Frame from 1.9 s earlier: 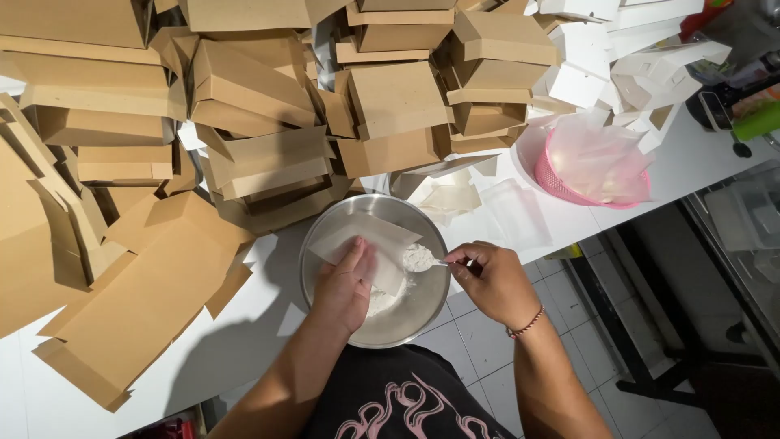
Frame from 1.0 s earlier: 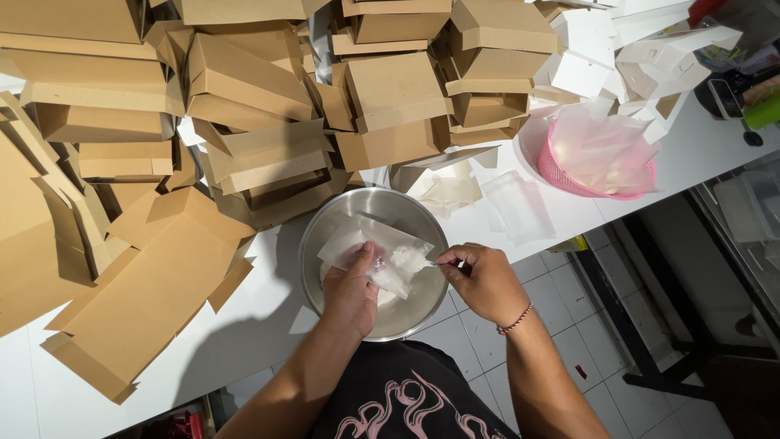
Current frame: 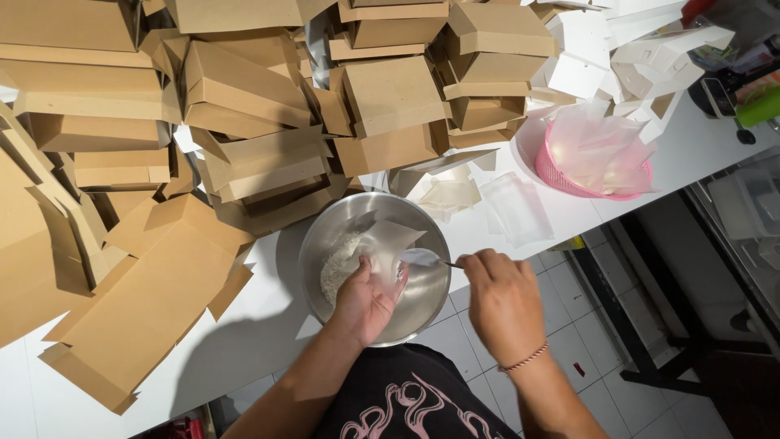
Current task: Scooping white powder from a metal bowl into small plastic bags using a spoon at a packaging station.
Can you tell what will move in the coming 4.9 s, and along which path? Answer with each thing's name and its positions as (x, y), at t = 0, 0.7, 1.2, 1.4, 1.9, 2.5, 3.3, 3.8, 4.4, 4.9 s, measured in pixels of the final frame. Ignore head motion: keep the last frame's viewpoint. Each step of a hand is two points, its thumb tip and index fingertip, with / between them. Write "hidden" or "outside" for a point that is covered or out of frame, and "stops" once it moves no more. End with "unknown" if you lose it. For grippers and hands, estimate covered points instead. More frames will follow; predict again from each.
metal spoon: (441, 261) (400, 264) (401, 228) (403, 247) (408, 243) (555, 162) (582, 194) (582, 207) (581, 213) (613, 245)
small translucent plastic bag: (385, 252) (372, 277) (368, 278) (367, 282) (383, 275) (471, 197) (444, 183) stops
small translucent plastic bag: hidden hidden hidden hidden hidden (519, 216) (519, 216) (546, 196) (541, 203) (559, 209)
left hand: (357, 251)/(385, 246) (342, 262)/(378, 291) (325, 264)/(363, 262) (335, 267)/(374, 258) (348, 257)/(409, 249) (345, 272)/(359, 258) (287, 281)/(305, 275) (291, 278)/(308, 273) (330, 258)/(343, 255) (343, 258)/(352, 254)
right hand: (480, 270)/(463, 266) (406, 268)/(407, 258) (393, 275)/(408, 264) (389, 280)/(410, 279) (389, 309)/(418, 269) (508, 199)/(536, 199) (552, 207)/(562, 214) (536, 226)/(559, 228) (552, 232)/(555, 233) (577, 234)/(576, 254)

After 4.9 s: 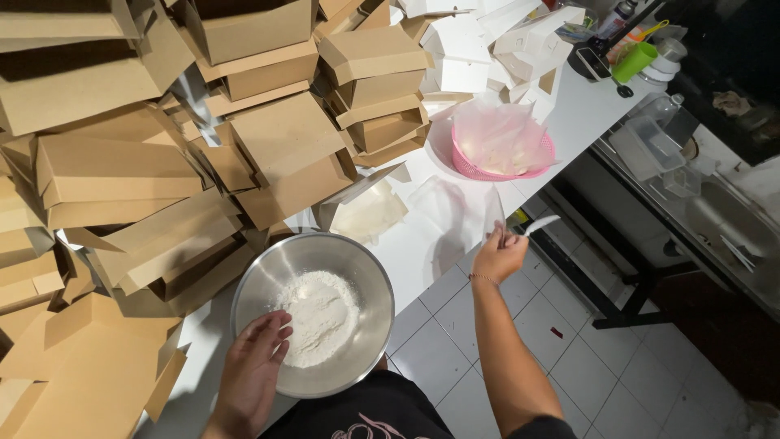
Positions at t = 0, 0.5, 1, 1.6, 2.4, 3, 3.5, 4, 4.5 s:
metal spoon: (531, 229) (416, 281) (351, 288) (367, 277) (332, 277) (326, 310) (352, 295) (353, 286) (336, 291)
small translucent plastic bag: (461, 219) (315, 306) (313, 334) (269, 327) (206, 331) (230, 316) (283, 298) (319, 292) (317, 294)
left hand: (272, 322)/(283, 314) (333, 302)/(326, 294) (332, 330)/(316, 307) (292, 344)/(280, 319) (197, 323)/(193, 318) (212, 312)/(216, 304) (273, 297)/(271, 300) (299, 284)/(299, 279) (291, 302)/(320, 282)
right hand: (499, 226)/(503, 246) (373, 313)/(407, 312) (323, 327)/(355, 316) (322, 323)/(358, 309) (350, 272)/(336, 265) (341, 304)/(334, 304) (369, 291)/(360, 291) (375, 284)/(365, 283) (356, 293)/(347, 286)

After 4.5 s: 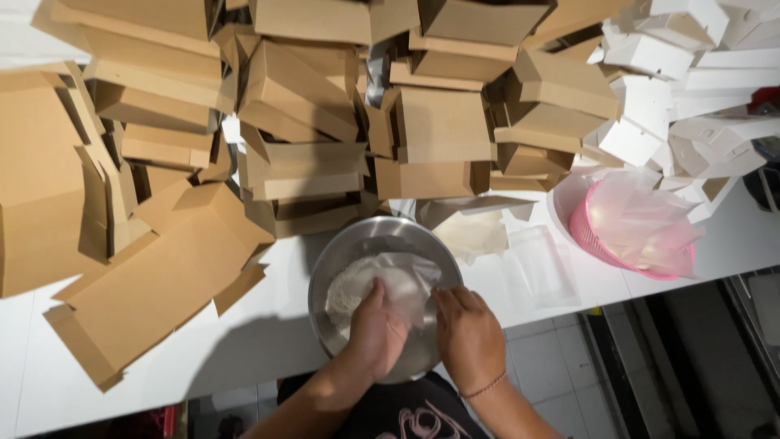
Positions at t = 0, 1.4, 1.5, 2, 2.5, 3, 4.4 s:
metal spoon: (422, 290) (497, 285) (531, 255) (486, 233) (530, 254) (576, 260) (621, 272)
small translucent plastic bag: (400, 283) (428, 295) (469, 263) (468, 226) stops
small translucent plastic bag: hidden (560, 258) (560, 258) (560, 258) (560, 258) (539, 267) (547, 283)
left hand: (375, 278)/(408, 274) (376, 290)/(422, 317) (367, 293)/(407, 311) (352, 309)/(386, 318) (308, 316)/(301, 314) (307, 315)/(298, 315) (359, 329)/(340, 314)
right hand: (439, 303)/(433, 291) (487, 295)/(500, 288) (521, 264)/(545, 271) (511, 220)/(507, 221) (538, 259)/(543, 255) (553, 274)/(567, 278) (550, 289)/(597, 304)

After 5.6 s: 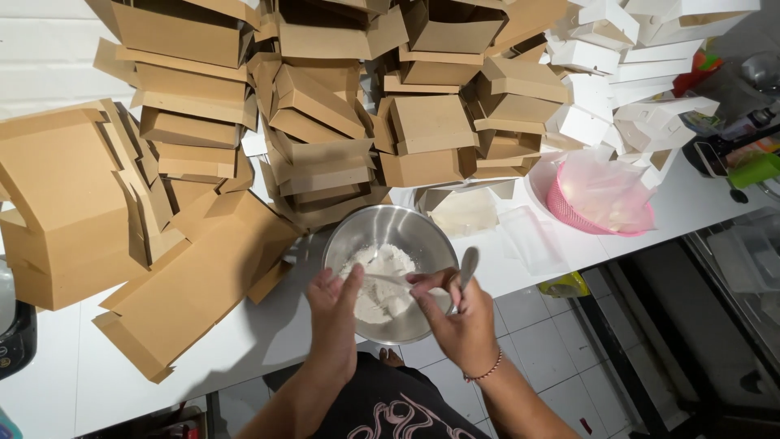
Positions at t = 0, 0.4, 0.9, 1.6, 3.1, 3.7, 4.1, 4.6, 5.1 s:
metal spoon: (466, 280) (433, 305) (415, 253) (390, 275) (441, 264) (408, 251) (449, 254) (412, 280) (494, 175)
small translucent plastic bag: (385, 283) (377, 283) (332, 273) (318, 252) (401, 272) (382, 261) (389, 269) (390, 296) (465, 208)
left hand: (361, 262)/(328, 271) (364, 276)/(363, 273) (324, 264)/(318, 264) (300, 229)/(297, 232) (379, 257)/(378, 261) (343, 256)/(371, 240) (357, 267)/(386, 259) (375, 280)/(401, 284) (376, 268)/(408, 275)
right hand: (408, 291)/(443, 304) (405, 321)/(431, 316) (437, 260)/(432, 256) (400, 290)/(391, 293) (453, 268)/(449, 262) (428, 249)/(421, 251) (473, 263)/(470, 262) (421, 280)/(431, 278) (502, 185)/(515, 189)

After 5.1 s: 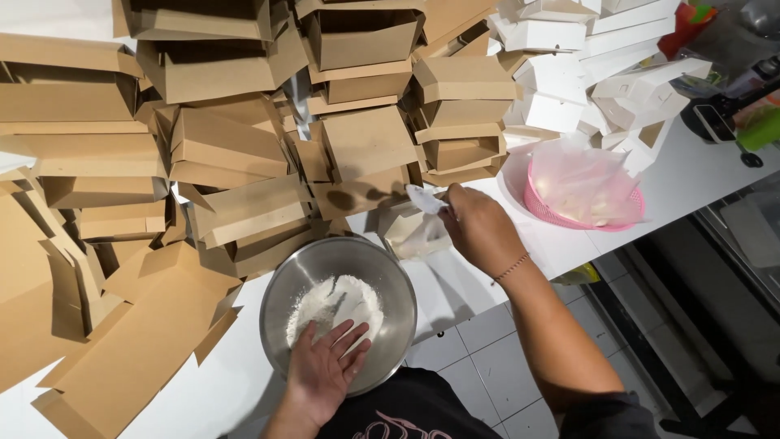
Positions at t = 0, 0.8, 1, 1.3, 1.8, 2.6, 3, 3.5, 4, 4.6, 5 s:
metal spoon: (433, 202) (532, 238) (541, 239) (539, 237) (523, 244) (544, 252) (430, 313) (387, 310) (428, 301) (400, 303) (361, 279)
small translucent plastic bag: hidden (503, 240) (505, 241) (505, 237) (503, 237) (497, 253) (357, 337) (329, 334) (321, 328) (309, 314) (246, 312)
left hand: (312, 323)/(355, 322) (269, 347)/(299, 342) (251, 350)/(282, 343) (253, 348)/(282, 342) (254, 344)/(283, 339) (320, 332)/(345, 318) (366, 336)/(351, 312) (335, 356)/(321, 333) (291, 340)/(263, 303) (292, 333)/(292, 306) (235, 303)/(232, 301)
right hand: (445, 212)/(458, 216) (511, 256)/(538, 256) (512, 259)/(536, 258) (527, 257)/(534, 259) (515, 258)/(525, 264) (500, 259)/(522, 276) (404, 335)/(414, 348) (345, 343)/(380, 346) (373, 325)/(415, 333) (346, 329)/(375, 337) (373, 285)/(379, 289)

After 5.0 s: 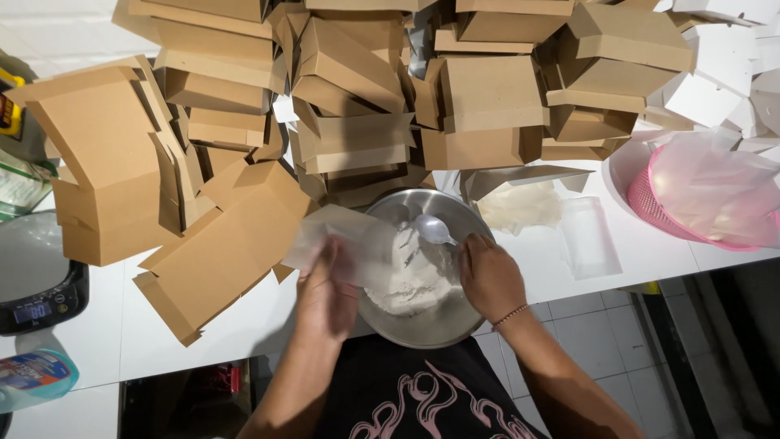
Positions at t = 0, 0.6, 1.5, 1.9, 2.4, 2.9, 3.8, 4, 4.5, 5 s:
metal spoon: (448, 239) (414, 251) (465, 276) (467, 279) (457, 277) (460, 266) (441, 287) (484, 269) (544, 211) (538, 222)
small translucent plastic bag: (341, 246) (313, 249) (379, 259) (403, 275) (427, 270) (431, 267) (432, 295) (442, 281) (524, 200) (516, 193)
left hand: (336, 235)/(332, 233) (291, 236)/(290, 236) (365, 248)/(365, 252) (397, 266)/(392, 266) (381, 275)/(413, 255) (379, 264)/(423, 255) (406, 286)/(430, 305) (395, 268)/(441, 294) (378, 266)/(410, 272) (345, 263)/(379, 272)
right hand: (462, 248)/(464, 253) (431, 261)/(417, 257) (487, 278)/(479, 276) (487, 284)/(479, 280) (476, 280)/(469, 271) (510, 279)/(486, 270) (457, 289)/(462, 292) (488, 279)/(492, 275) (570, 190)/(566, 200) (544, 225)/(553, 214)

